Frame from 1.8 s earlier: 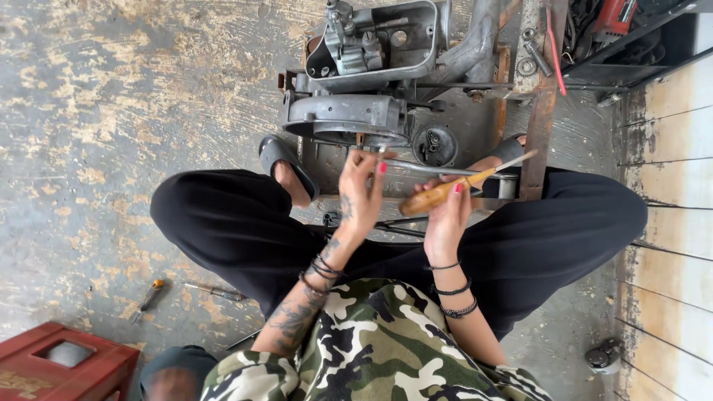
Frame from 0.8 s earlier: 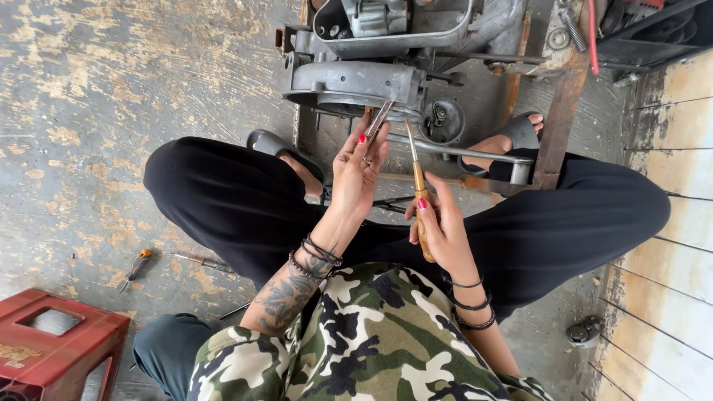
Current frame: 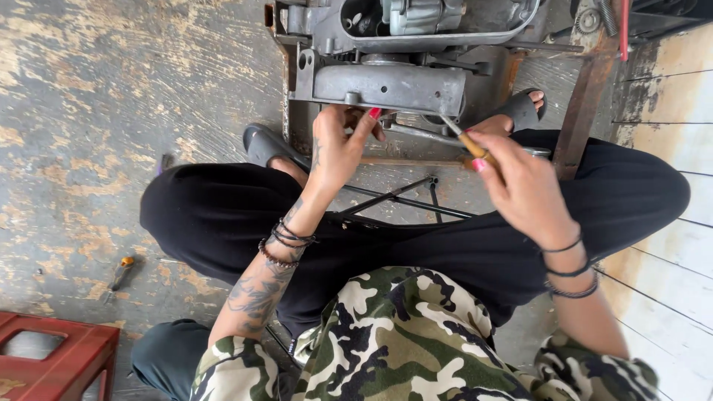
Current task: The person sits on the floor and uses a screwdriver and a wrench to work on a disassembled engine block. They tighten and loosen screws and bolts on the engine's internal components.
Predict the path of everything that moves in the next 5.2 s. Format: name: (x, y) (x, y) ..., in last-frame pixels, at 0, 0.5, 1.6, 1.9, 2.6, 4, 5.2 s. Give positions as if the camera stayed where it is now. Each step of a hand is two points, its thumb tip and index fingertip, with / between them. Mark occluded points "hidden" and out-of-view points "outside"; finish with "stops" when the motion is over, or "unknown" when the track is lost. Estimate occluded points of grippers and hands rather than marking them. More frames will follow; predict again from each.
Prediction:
large screwdriver with amber handle: (481, 156) (504, 114) (465, 171) (447, 173) (437, 176) (428, 173) (437, 172)
small rusty metal wrench: (381, 115) hidden (400, 124) (396, 122) (400, 119) (394, 116) (392, 116)
left hand: (376, 110)/(374, 124) (372, 105)/(350, 123) (397, 126)/(388, 126) (391, 125)/(382, 125) (392, 118)/(384, 116) stops
right hand: (480, 162)/(469, 136) (515, 114)/(491, 100) (469, 171)/(460, 147) (446, 163)/(437, 148) (434, 166)/(425, 144) (428, 164)/(416, 143) (437, 159)/(425, 142)

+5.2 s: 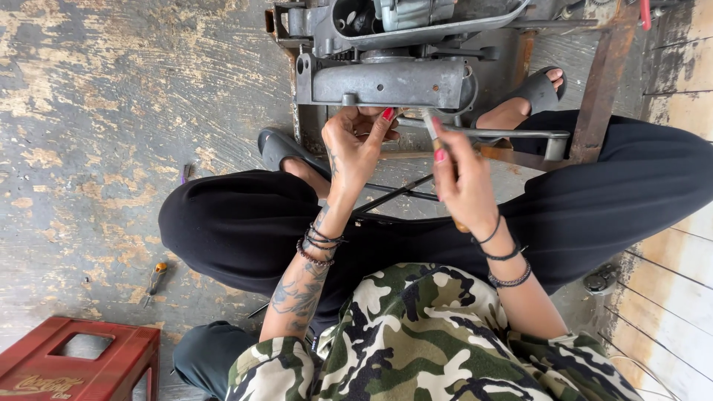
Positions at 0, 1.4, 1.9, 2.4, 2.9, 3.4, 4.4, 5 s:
large screwdriver with amber handle: (443, 167) (445, 169) (458, 173) (464, 179) (456, 180) (450, 179) (462, 171) (449, 178)
small rusty metal wrench: (394, 114) (402, 116) (398, 114) (406, 117) stops
left hand: (391, 113)/(387, 115) (396, 119)/(391, 119) (393, 115)/(388, 117) (399, 124)/(394, 131) (402, 122)/(407, 117) stops
right hand: (442, 153)/(429, 138) (445, 159)/(432, 143) (454, 164)/(446, 132) (464, 152)/(461, 115) (458, 148)/(451, 118) (454, 153)/(445, 127) (448, 157)/(445, 135) (436, 167)/(432, 150)

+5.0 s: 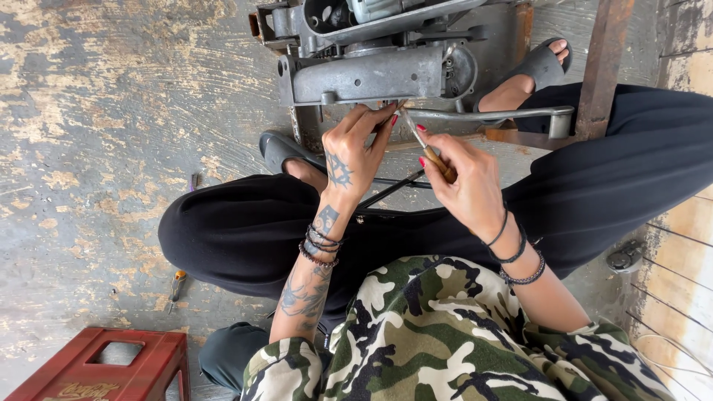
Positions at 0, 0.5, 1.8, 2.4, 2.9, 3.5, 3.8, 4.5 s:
large screwdriver with amber handle: (441, 167) (442, 165) (455, 152) (440, 164) (440, 165) (439, 161) (435, 162) (460, 157)
left hand: (391, 116)/(395, 110) (393, 115)/(396, 108) (386, 117)/(384, 106) stops
right hand: (428, 157)/(421, 140) (429, 152)/(422, 134) (451, 130)/(435, 115) (426, 141)/(414, 118) (425, 141)/(412, 125) (425, 138)/(413, 125) (420, 141)/(406, 125) (446, 124)/(432, 103)

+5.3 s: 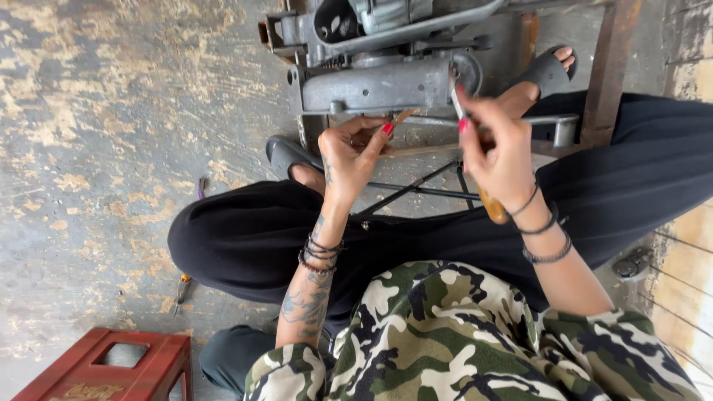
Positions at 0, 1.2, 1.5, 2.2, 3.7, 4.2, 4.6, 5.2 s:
large screwdriver with amber handle: (476, 156) (470, 158) (468, 170) (453, 172) (460, 165) (454, 166) (465, 158) (450, 169)
right hand: (465, 121)/(453, 99) (462, 132)/(450, 107) (458, 144)/(445, 125) (442, 148)/(427, 126) (453, 134)/(440, 115) (443, 138)/(429, 122) (458, 126)/(443, 111) (438, 137)/(425, 125)

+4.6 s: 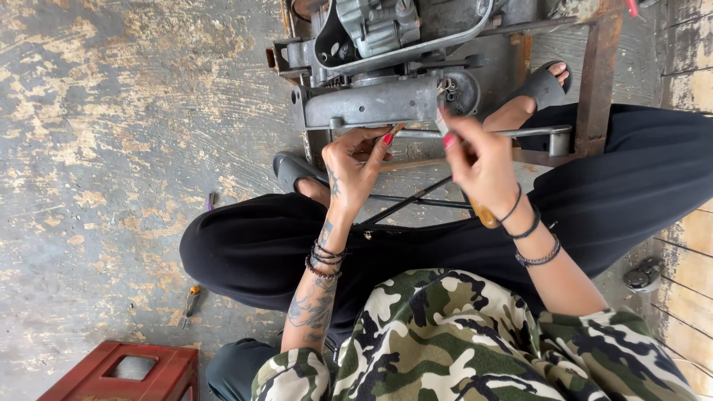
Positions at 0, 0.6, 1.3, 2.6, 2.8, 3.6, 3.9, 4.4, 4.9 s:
large screwdriver with amber handle: (462, 167) (448, 179) (435, 182) (530, 95) (636, 47) outside outside stops
small rusty metal wrench: (392, 133) (392, 131) (389, 128) (370, 158) (377, 155) (384, 151) (380, 147) (392, 138) (375, 137)
red-handled wire brush: (632, 6) (632, 6) (632, 6) (632, 6) (632, 6) (632, 6) (632, 6) outside (472, 149)
left hand: (387, 138)/(385, 130) (386, 135)/(385, 130) (386, 132)/(384, 125) (333, 146)/(338, 156) (341, 143)/(346, 152) (344, 143)/(349, 151) (340, 141)/(345, 150) (360, 143)/(365, 152) (363, 144)/(367, 139)
right hand: (451, 136)/(437, 122) (433, 146)/(420, 135) (426, 161)/(412, 142) (542, 77)/(536, 82) (678, 26)/(660, 27) outside outside outside (484, 156)/(488, 147)

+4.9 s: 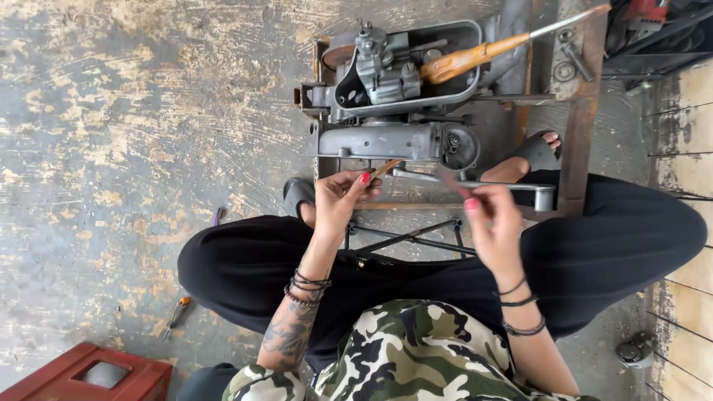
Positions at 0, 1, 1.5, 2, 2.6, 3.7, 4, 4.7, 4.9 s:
small rusty metal wrench: (379, 172) (383, 172) (386, 173) (389, 170) (388, 170) (404, 190) (407, 196) (371, 183) (361, 181)
red-handled wire brush: (462, 192) (423, 183) (444, 173) (415, 195) (444, 185) (441, 184) (445, 190) (415, 182) (402, 180)
left hand: (368, 176)/(372, 173) (377, 174)/(379, 175) (379, 178)/(380, 177) (375, 178)/(379, 181) (374, 178)/(375, 178) (373, 173)/(378, 188) (367, 171)/(380, 184) (375, 199)/(380, 197) (366, 198)/(371, 196)
right hand: (472, 199)/(476, 191) (426, 193)/(429, 193) (449, 180)/(448, 179) (424, 206)/(426, 204) (453, 195)/(452, 193) (437, 203)/(437, 198) (437, 209)/(431, 210) (428, 199)/(419, 186) (412, 192)/(405, 185)

